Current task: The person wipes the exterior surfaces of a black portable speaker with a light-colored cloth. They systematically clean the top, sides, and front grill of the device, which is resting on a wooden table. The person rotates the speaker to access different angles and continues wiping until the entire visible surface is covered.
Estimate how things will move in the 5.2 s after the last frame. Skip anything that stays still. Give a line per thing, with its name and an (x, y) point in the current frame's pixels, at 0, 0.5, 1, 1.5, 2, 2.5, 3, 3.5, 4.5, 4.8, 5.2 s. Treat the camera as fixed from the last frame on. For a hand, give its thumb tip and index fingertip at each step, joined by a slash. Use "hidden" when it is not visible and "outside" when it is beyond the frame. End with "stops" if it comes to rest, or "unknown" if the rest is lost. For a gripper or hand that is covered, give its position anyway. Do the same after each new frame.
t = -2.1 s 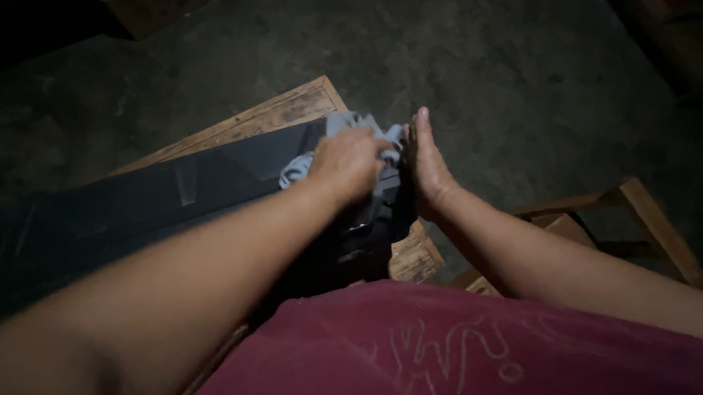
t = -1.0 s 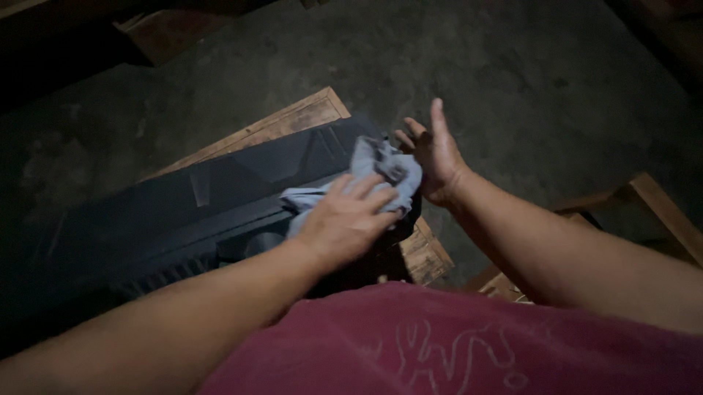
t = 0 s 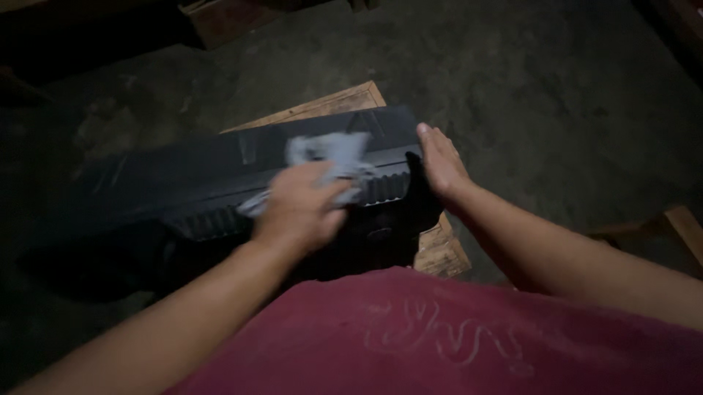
light blue-gray cloth: (319, 168) (238, 172) (99, 203) (94, 206) (97, 204) (134, 184) (223, 146) (219, 132) (277, 107) (375, 132) (385, 108)
left hand: (337, 215)/(347, 185) (251, 222)/(259, 190) (127, 221)/(120, 206) (120, 213)/(117, 204) (133, 199)/(128, 199) (153, 179)/(140, 174) (264, 142)/(260, 146) (224, 132)/(219, 119) (281, 119)/(277, 120) (408, 141)/(402, 141) (416, 117)/(401, 118)
right hand: (423, 124)/(427, 124) (340, 148)/(360, 115) (265, 232)/(265, 164) (270, 239)/(254, 168) (277, 238)/(260, 169) (303, 228)/(285, 156) (311, 228)/(294, 158) (311, 223)/(316, 149) (426, 135)/(438, 126) (429, 140)/(438, 129) (427, 143)/(439, 127)

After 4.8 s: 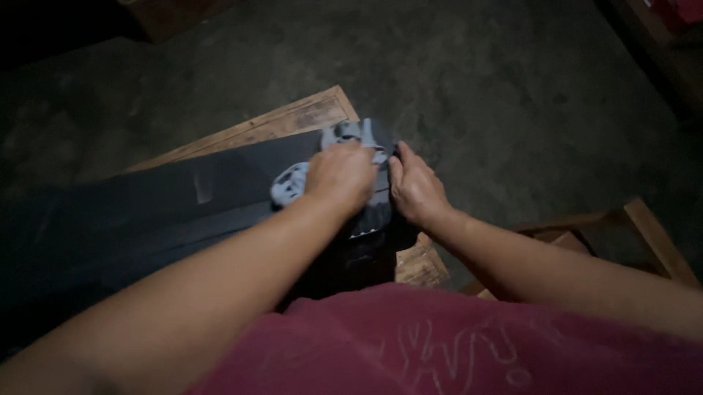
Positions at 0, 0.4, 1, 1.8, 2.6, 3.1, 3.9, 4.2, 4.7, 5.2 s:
light blue-gray cloth: (335, 157) (344, 127) (326, 174) (208, 194) (332, 167) (145, 201) (306, 172) (133, 207) (235, 183) (65, 236)
left hand: (371, 165)/(365, 164) (377, 135)/(363, 135) (363, 190)/(359, 176) (223, 224)/(213, 201) (372, 187)/(368, 160) (163, 217)/(148, 200) (342, 197)/(337, 171) (149, 223)/(137, 215) (285, 198)/(266, 183) (87, 247)/(72, 236)
right hand: (394, 160)/(403, 145) (392, 164)/(403, 142) (399, 159)/(406, 140) (403, 154)/(405, 152) (372, 180)/(379, 149) (369, 176)/(378, 148) (367, 178)/(376, 149) (366, 181)/(376, 147) (357, 211)/(386, 143) (360, 208)/(397, 146)

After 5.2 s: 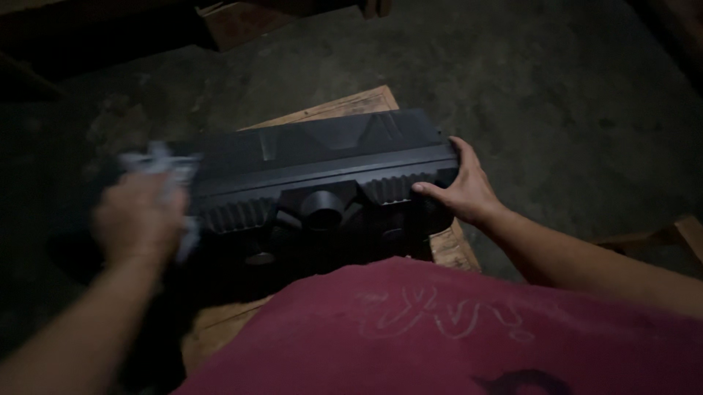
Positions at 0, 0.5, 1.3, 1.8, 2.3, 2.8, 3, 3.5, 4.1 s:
black portable speaker: (269, 201) (252, 206) (245, 206) (237, 194) (241, 189) (243, 186) (237, 186) (240, 189) (249, 182)
light blue-gray cloth: (160, 181) (117, 181) (88, 266) (64, 212) (68, 204) (82, 208) (73, 191) (75, 172) (86, 176)
left hand: (175, 194)/(164, 183) (141, 197)/(126, 181) (64, 245)/(32, 267) (105, 205)/(53, 184) (108, 188)/(28, 190) (110, 191)/(39, 194) (100, 185)/(34, 178) (81, 178)/(44, 149) (92, 189)/(57, 164)
right hand: (414, 191)/(455, 138) (419, 187)/(452, 157) (433, 182)/(449, 179) (413, 143)/(438, 145) (408, 102)/(448, 112) (404, 95)/(437, 110) (404, 97)/(436, 117) (410, 106)/(439, 143) (326, 167)/(344, 87)

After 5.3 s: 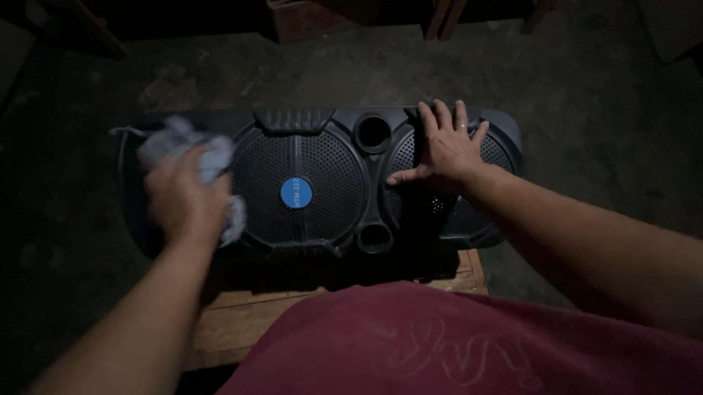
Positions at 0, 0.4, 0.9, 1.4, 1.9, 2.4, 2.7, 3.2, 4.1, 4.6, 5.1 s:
black portable speaker: (321, 187) (325, 188) (320, 195) (314, 193) (314, 196) (310, 197) (308, 187) stops
light blue-gray cloth: (192, 162) (246, 140) (222, 209) (267, 283) (209, 153) (208, 147) (211, 136) (212, 140) (236, 153) (323, 183) (302, 148)
left hand: (222, 185)/(202, 156) (265, 137)/(257, 115) (244, 213)/(227, 181) (280, 266)/(264, 249) (238, 181)/(229, 147) (232, 177)/(227, 147) (234, 160)/(230, 129) (234, 161)/(228, 130) (268, 169)/(266, 145) (346, 194)/(358, 176) (355, 143)/(352, 133)
right hand: (392, 187)/(425, 101) (396, 190)/(425, 106) (392, 189)/(407, 100) (386, 187)/(407, 101) (389, 192)/(401, 105) (389, 237)/(415, 151) (392, 232)/(409, 144) (395, 227)/(407, 142) (396, 236)/(404, 140) stops

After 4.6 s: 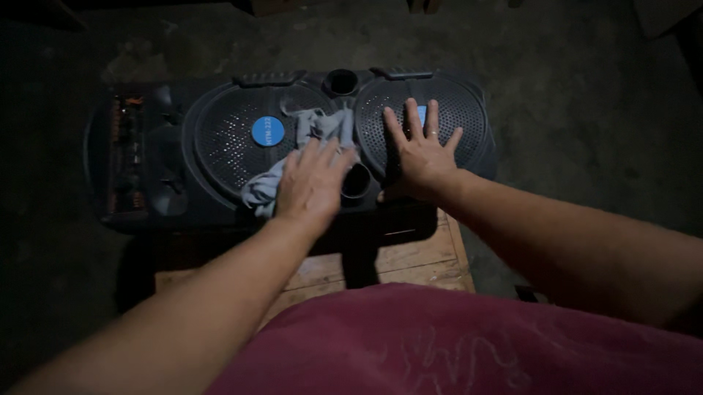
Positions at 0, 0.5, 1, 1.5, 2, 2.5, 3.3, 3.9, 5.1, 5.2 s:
light blue-gray cloth: (308, 151) (285, 117) (297, 116) (254, 77) (262, 88) (295, 180) (337, 106) (258, 139) (364, 165) (328, 167)
left hand: (331, 163)/(343, 145) (340, 111)/(337, 101) (355, 125)/(350, 116) (310, 65)/(300, 49) (319, 79)/(325, 55) (342, 182)/(354, 154) (339, 82)/(334, 66) (272, 186)/(263, 141) (337, 214)/(367, 200) (304, 214)/(334, 195)

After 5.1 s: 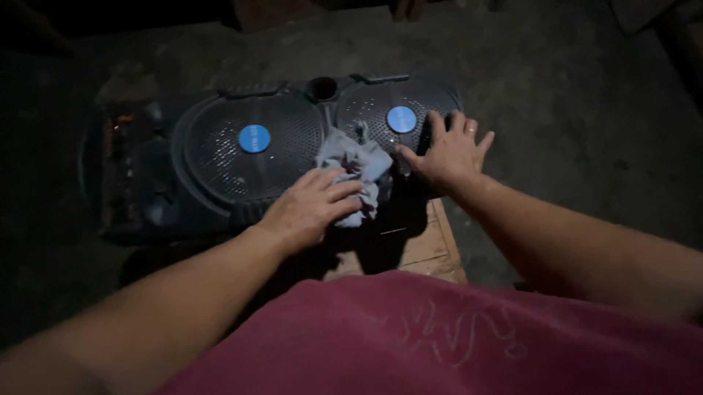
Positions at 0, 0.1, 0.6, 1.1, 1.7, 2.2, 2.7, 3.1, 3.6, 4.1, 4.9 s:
light blue-gray cloth: (351, 170) (317, 173) (140, 177) (259, 154) (252, 186) (82, 248) (131, 116) (138, 173) (124, 178) (130, 213) (199, 188)
left hand: (327, 219)/(356, 205) (295, 221)/(323, 201) (169, 212)/(159, 173) (253, 191)/(266, 153) (257, 235)/(268, 200) (107, 286)/(93, 241) (157, 128)/(133, 103) (151, 196)/(127, 174) (123, 194)/(94, 170) (179, 234)/(171, 200) (207, 246)/(227, 211)
right hand: (399, 150)/(438, 113) (395, 153)/(435, 114) (344, 207)/(335, 138) (329, 222)/(322, 148) (328, 223)/(324, 145) (325, 227)/(325, 145) (331, 224)/(329, 144) (331, 223)/(328, 142) (333, 228)/(331, 144) (334, 227)/(330, 145) (385, 180)/(403, 124)

